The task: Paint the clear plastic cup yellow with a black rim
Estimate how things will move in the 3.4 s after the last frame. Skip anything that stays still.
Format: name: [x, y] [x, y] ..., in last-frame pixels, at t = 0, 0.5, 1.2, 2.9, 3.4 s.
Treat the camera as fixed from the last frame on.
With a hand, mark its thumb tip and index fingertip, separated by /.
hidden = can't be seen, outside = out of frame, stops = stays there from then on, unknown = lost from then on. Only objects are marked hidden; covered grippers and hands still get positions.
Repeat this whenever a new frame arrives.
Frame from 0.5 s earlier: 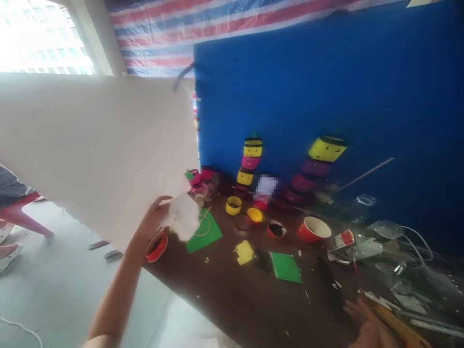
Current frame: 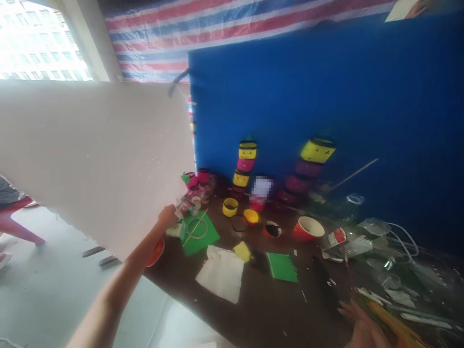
red-handled paintbrush: hidden hidden [273, 273] [269, 290] [273, 295]
small crumpled white tissue: [178, 214] [208, 217] [237, 234] [235, 248] [218, 225]
left hand: [177, 218]/[176, 213] [204, 217]/[206, 215] [230, 239]/[233, 232] [236, 242]/[232, 247] [218, 222]/[215, 228]

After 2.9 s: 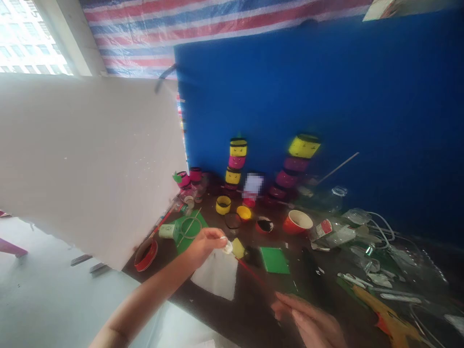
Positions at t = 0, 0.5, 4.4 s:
clear plastic cup with black rim: [232, 223] [232, 223] [223, 217]
small crumpled white tissue: [228, 246] [211, 224] hidden
left hand: [229, 240]/[225, 245] [211, 221]/[208, 227] [227, 228]/[220, 216]

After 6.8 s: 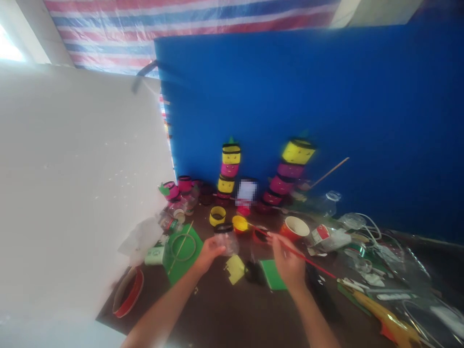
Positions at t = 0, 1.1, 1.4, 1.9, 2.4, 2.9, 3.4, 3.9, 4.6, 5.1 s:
red-handled paintbrush: [294, 252] [271, 297] [269, 294] [269, 303] [266, 295] [267, 295] [266, 300] [267, 296] [265, 295] [273, 297]
right hand: [274, 240]/[269, 236] [266, 292]/[265, 290] [265, 292]/[264, 288] [266, 302]/[265, 299] [263, 293]/[263, 292] [264, 293]/[263, 290] [264, 299]/[263, 298] [264, 293]/[263, 291] [262, 291]/[261, 290] [268, 295]/[268, 295]

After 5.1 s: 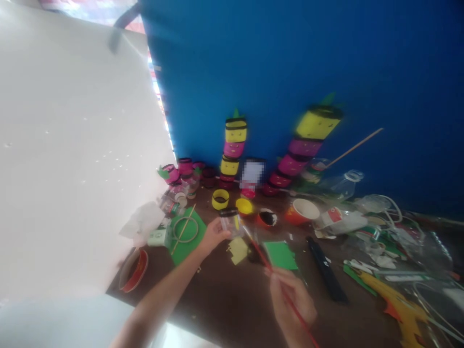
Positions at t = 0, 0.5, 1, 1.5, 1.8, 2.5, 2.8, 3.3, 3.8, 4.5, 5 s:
red-handled paintbrush: [278, 280] [275, 276] [274, 285] [273, 282] [276, 282] [272, 280] [275, 290] [286, 292] [283, 239] [282, 225] [294, 220]
right hand: [272, 278]/[273, 278] [269, 271]/[269, 271] [271, 283]/[272, 282] [269, 279]/[269, 278] [272, 281]/[273, 280] [266, 275]/[265, 273] [270, 286]/[270, 285] [282, 288]/[281, 284] [266, 224]/[264, 223] [265, 216]/[261, 217] [277, 214]/[274, 215]

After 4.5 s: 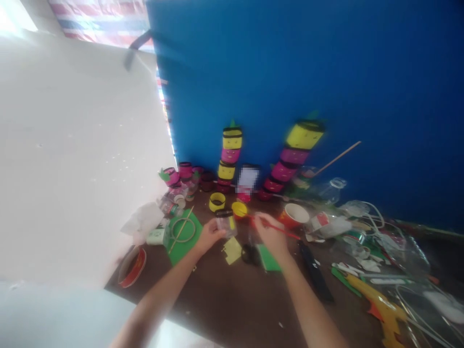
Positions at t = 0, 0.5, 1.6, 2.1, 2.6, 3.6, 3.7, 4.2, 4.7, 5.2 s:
clear plastic cup with black rim: [226, 223] [230, 224] [231, 222] [230, 222] [230, 222] [229, 222] [230, 226] [234, 238] [240, 247] [242, 251]
red-handled paintbrush: [273, 226] [283, 221] [281, 274] [278, 274] [278, 275] [278, 277] [276, 270] [245, 260] [226, 261] [227, 265]
left hand: [226, 232]/[225, 222] [231, 229]/[228, 222] [232, 232]/[227, 224] [232, 232]/[227, 224] [232, 232]/[227, 223] [230, 229]/[227, 222] [226, 229]/[231, 224] [216, 235]/[240, 238] [221, 241]/[241, 248] [224, 247]/[244, 254]
right hand: [257, 218]/[254, 219] [268, 215]/[266, 216] [265, 256]/[265, 256] [262, 256]/[262, 257] [263, 258]/[262, 256] [264, 254]/[264, 253] [264, 253]/[264, 250] [247, 258]/[241, 252] [277, 243]/[274, 238] [277, 242]/[274, 241]

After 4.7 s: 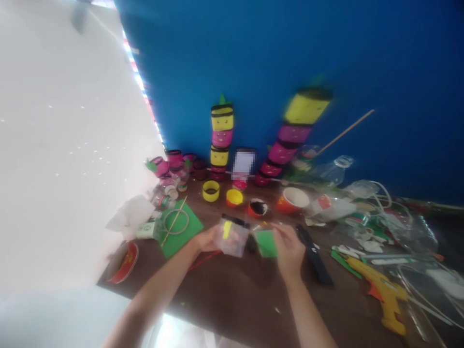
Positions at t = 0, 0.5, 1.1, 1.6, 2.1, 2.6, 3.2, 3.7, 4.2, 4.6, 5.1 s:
clear plastic cup with black rim: [233, 237] [236, 241] [236, 242] [235, 241] [227, 221] [226, 220] [224, 209] stops
red-handled paintbrush: [219, 252] [220, 256] [220, 256] [219, 255] [225, 251] [239, 252] [268, 265] [265, 267] stops
left hand: [212, 232]/[236, 237] [216, 238]/[238, 244] [217, 239]/[239, 243] [216, 237]/[238, 243] [208, 222]/[233, 221] [208, 222]/[234, 219] [225, 217]/[221, 207] stops
right hand: [274, 230]/[270, 226] [273, 230]/[270, 228] [274, 229]/[273, 231] [284, 225]/[283, 226] [274, 233]/[270, 225] [237, 247]/[235, 246] [260, 250]/[253, 243] [254, 249]/[246, 243] stops

